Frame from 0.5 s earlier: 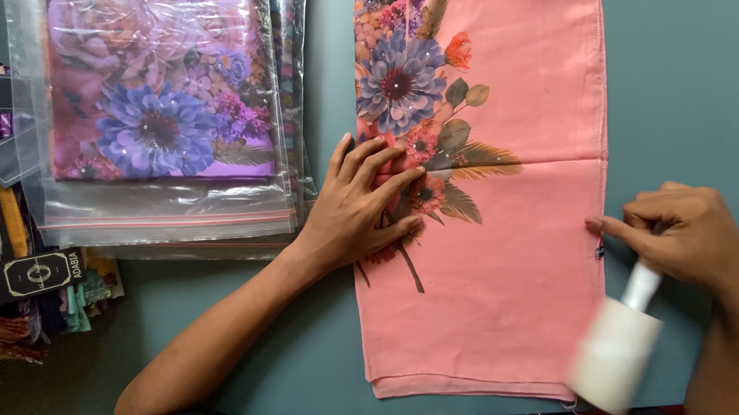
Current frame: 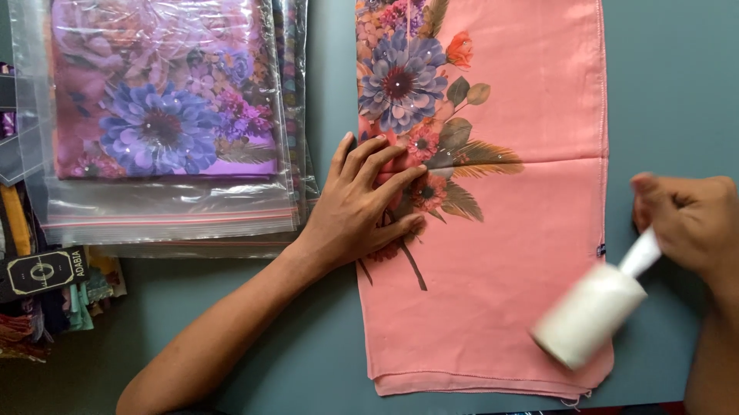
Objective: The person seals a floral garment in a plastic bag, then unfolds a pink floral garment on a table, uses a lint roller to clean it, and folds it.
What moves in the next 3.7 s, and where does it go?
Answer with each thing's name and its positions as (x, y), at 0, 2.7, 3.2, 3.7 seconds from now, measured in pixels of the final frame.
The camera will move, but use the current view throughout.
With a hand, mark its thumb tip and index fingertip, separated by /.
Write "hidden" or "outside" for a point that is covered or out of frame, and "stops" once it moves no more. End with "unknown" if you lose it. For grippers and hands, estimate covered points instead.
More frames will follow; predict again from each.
white lint roller: (606, 297) hidden hidden outside
left hand: (424, 216)/(421, 167) (430, 225)/(428, 160) (429, 227)/(427, 160) (422, 247)/(415, 155)

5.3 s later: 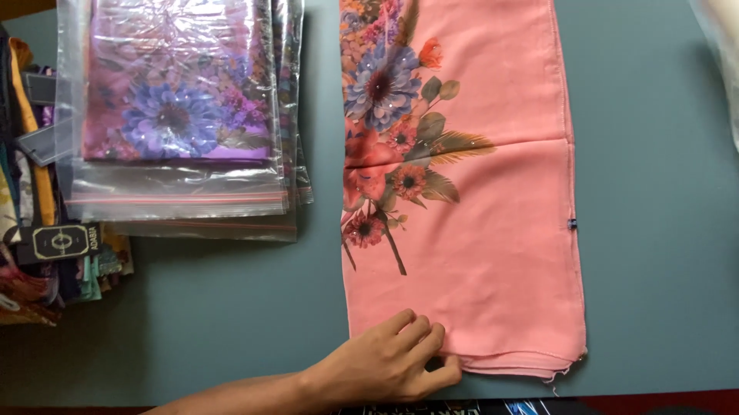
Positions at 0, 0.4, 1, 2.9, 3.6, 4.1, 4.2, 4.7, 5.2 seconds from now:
pink floral garment: (458, 150) (459, 147) (456, 148) (459, 239) (450, 195) (448, 190) (449, 186) (443, 184) (443, 184)
white lint roller: hidden (686, 87) (663, 97) stops
left hand: (433, 342)/(437, 357) (431, 341)/(424, 352) (431, 339)/(439, 334) (322, 253)/(367, 241) (340, 119)/(353, 115) (347, 107)/(351, 106) (346, 106)/(352, 101) (367, 126)/(360, 88) (419, 188)/(412, 114)

